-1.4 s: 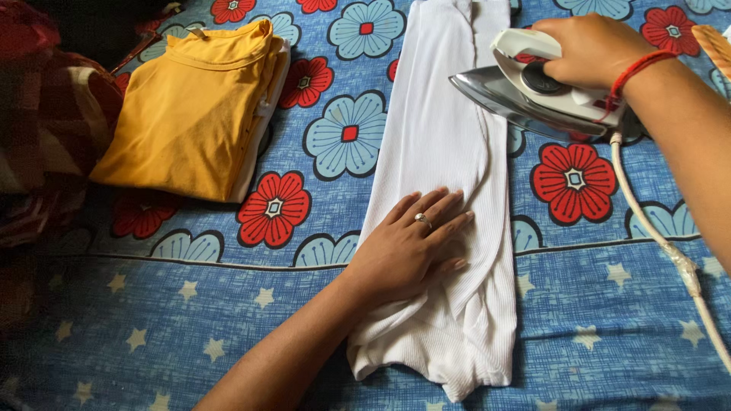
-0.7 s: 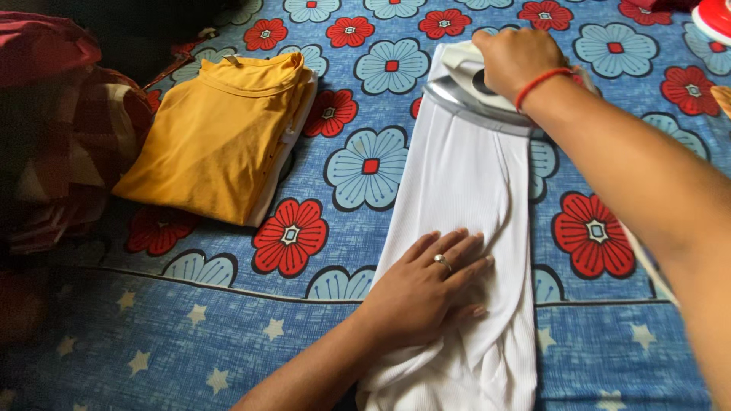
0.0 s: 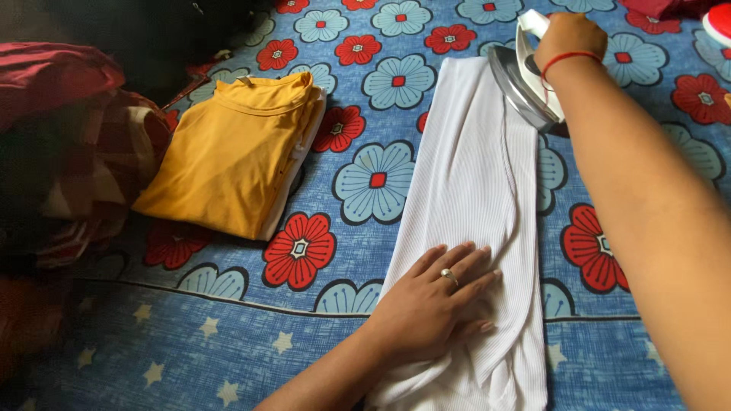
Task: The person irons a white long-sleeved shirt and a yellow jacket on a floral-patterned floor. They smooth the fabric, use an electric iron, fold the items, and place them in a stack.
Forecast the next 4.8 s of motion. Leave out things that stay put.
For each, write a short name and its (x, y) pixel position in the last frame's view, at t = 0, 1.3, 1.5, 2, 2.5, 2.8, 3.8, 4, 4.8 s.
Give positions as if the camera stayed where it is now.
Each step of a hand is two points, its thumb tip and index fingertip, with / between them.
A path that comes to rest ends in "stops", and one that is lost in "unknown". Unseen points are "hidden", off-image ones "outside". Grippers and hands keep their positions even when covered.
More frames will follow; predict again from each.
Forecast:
white electric iron: (528, 78) (504, 82) (591, 79) (639, 104) outside stops
white long-sleeved shirt: (474, 217) (481, 221) (477, 224) (476, 266) (476, 266) (476, 266) (526, 286) (518, 184) (488, 175)
left hand: (488, 329)/(496, 273) (492, 332)/(499, 276) (489, 334)/(498, 279) (387, 260)/(417, 247) (354, 302)/(396, 254) (363, 346)/(416, 295) (446, 326)/(500, 307) (456, 137)/(472, 134) (441, 173)/(438, 157)
right hand: (551, 44)/(551, 29) (509, 62)/(517, 43) (580, 44)/(594, 60) (657, 98)/(672, 96) (559, 304)/(533, 223) (530, 374)/(469, 327) (645, 353)/(576, 323) (615, 133)/(572, 124) (541, 169)/(528, 150)

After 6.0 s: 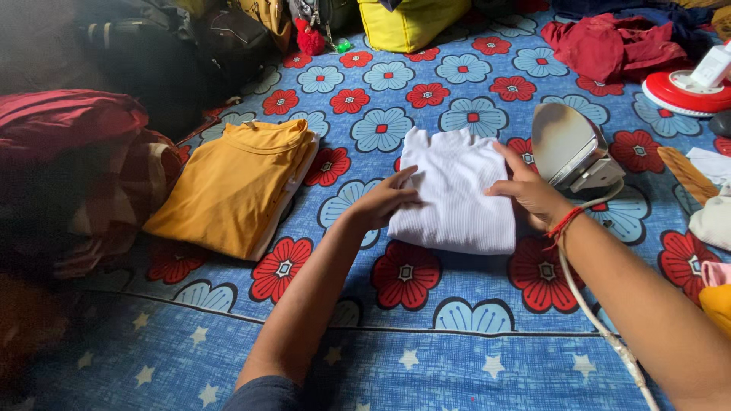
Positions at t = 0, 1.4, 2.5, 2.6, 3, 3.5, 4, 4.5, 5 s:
white electric iron: (573, 148) (545, 135) (434, 281) (435, 281) (432, 280) (405, 258) (422, 251) (429, 195) (457, 210)
white long-sleeved shirt: (453, 192) (439, 197) (438, 222) (440, 194) (443, 193) (437, 271) (433, 265) (434, 244) (430, 241)
left hand: (417, 197)/(417, 170) (454, 258)/(463, 245) (380, 278)/(376, 276) (378, 281)/(376, 281) (367, 279)/(368, 278) (435, 331)/(437, 300) (431, 334)/(429, 322) (434, 338)/(434, 310) (434, 330)/(431, 307)
right hand: (489, 193)/(490, 149) (547, 120)/(545, 119) (439, 234)/(427, 211) (436, 235)/(421, 215) (438, 243)/(418, 222) (416, 224)/(410, 206) (440, 222)/(427, 201) (441, 165)/(440, 154) (463, 190)/(450, 175)

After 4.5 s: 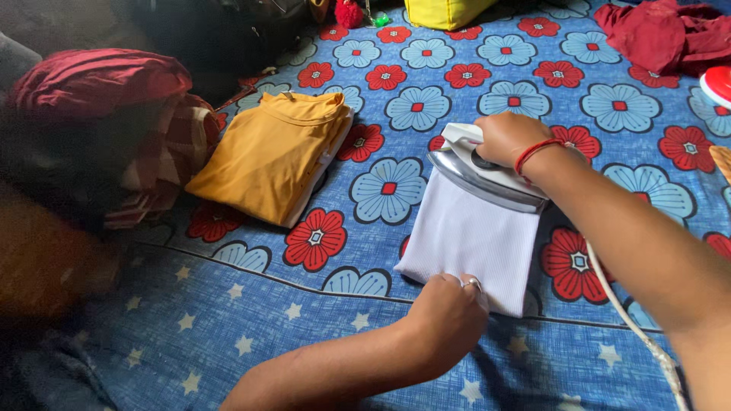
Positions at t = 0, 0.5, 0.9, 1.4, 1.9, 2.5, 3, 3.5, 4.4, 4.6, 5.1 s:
white electric iron: (485, 174) (509, 193) (482, 170) (481, 156) (514, 192) (516, 244) (474, 283) (596, 266) outside outside (543, 191)
white long-sleeved shirt: (474, 228) (470, 225) (474, 226) (483, 217) (488, 223) (494, 205) (494, 205) (498, 215) (614, 95) (532, 193) (471, 199)
left hand: (463, 322)/(465, 295) (464, 315)/(461, 292) (459, 315)/(462, 286) (457, 313)/(466, 279) (449, 282)/(478, 240) (391, 253)/(388, 227) (391, 253)/(392, 227) (455, 282)/(491, 240) (540, 54)/(546, 60) (449, 145)/(453, 149) (433, 199)/(437, 162)
right hand: (482, 149)/(481, 138) (503, 177)/(490, 160) (481, 144)/(481, 136) (478, 133)/(477, 121) (515, 171)/(503, 159) (516, 229)/(496, 210) (474, 268)/(463, 248) (595, 250)/(582, 225) outside outside (546, 153)/(542, 155)

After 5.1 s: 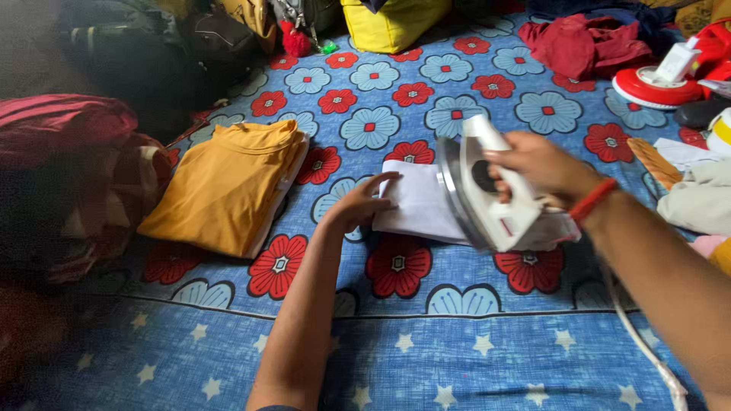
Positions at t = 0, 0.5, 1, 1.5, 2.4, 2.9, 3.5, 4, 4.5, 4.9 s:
white electric iron: (489, 188) (415, 202) (400, 192) (397, 200) (481, 204) (520, 198) (552, 189) (575, 200) (569, 152) (590, 158)
white long-sleeved shirt: (428, 203) (487, 197) (487, 197) (487, 197) (436, 202) (456, 195) (466, 197) (471, 195) (469, 199) (463, 198)
left hand: (395, 208)/(394, 173) (365, 192)/(368, 179) (361, 190)/(362, 178) (362, 186)/(368, 175) (411, 181)/(408, 160) (423, 189)/(409, 166) (420, 190)/(408, 168) (421, 187)/(408, 166) (388, 184)/(371, 164) (385, 183)/(373, 179)
right hand: (486, 154)/(484, 157) (398, 163)/(405, 166) (385, 150)/(390, 155) (382, 162)/(391, 159) (466, 167)/(474, 166) (507, 159)/(518, 152) (539, 156)/(549, 153) (558, 167)/(567, 162) (567, 123)/(565, 129) (617, 147)/(610, 155)

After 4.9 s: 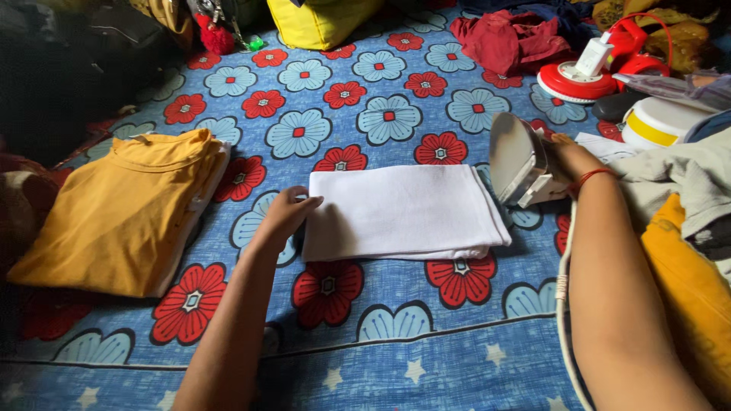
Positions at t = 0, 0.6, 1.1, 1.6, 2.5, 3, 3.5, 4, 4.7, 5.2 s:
white long-sleeved shirt: (402, 212) (409, 204) (305, 146) (193, 210) (134, 201) (146, 196) stops
yellow zip jacket: (689, 285) (689, 285) (689, 285) (689, 285) (689, 285) (689, 285) (689, 285) (689, 285) (685, 290) (727, 223)
light grey garment: (683, 177) (683, 177) (683, 177) (683, 177) (683, 177) (683, 177) (683, 177) (683, 177) (683, 177) (706, 151)
left hand: (320, 200)/(310, 194) (339, 172)/(345, 161) (229, 156)/(245, 117) (105, 294)/(120, 273) (115, 292)/(126, 239) (212, 282)/(231, 236) (399, 242)/(414, 210) (404, 243)/(422, 223) stops
right hand: (549, 150)/(544, 157) (475, 134)/(466, 141) (308, 198)/(280, 175) (245, 142)/(229, 140) (203, 179)/(201, 156) (358, 238)/(343, 211) (424, 280)/(411, 246) (476, 286)/(461, 243) outside outside

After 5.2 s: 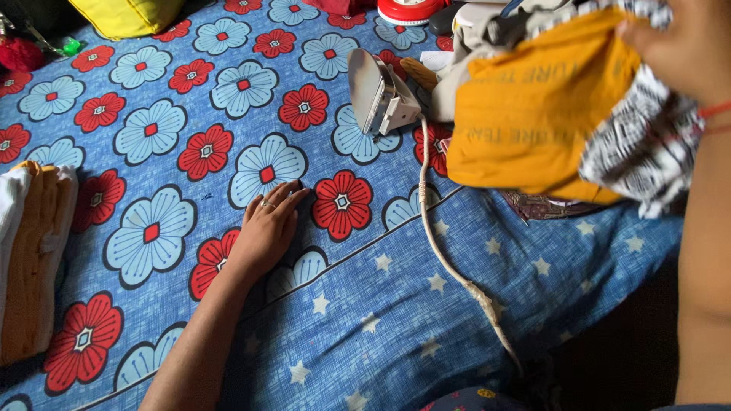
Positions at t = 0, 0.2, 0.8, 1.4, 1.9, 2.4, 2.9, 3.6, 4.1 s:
yellow zip jacket: (537, 108) (520, 71) (533, 28) (546, 62) (529, 87) (522, 34) (186, 59) (284, 198) (287, 200)
black-and-white patterned garment: (640, 143) (628, 100) (622, 72) (599, 156) stops
light grey garment: (474, 46) (465, 58) (438, 95) stops
left hand: (294, 215)/(306, 190) (293, 215)/(305, 190) (293, 217)/(302, 192) (292, 216)/(302, 190) (294, 216)/(304, 192) (305, 215)/(315, 188) (297, 258)/(311, 236) (183, 197)/(173, 196) (182, 186)/(144, 145)
right hand: (631, 32)/(638, 27) (637, 33)/(646, 32) (631, 15)/(639, 21) (577, 17)/outside (512, 39)/outside (462, 1)/outside (199, 97)/(174, 53) (280, 134)/(289, 148) (285, 119)/(281, 67)

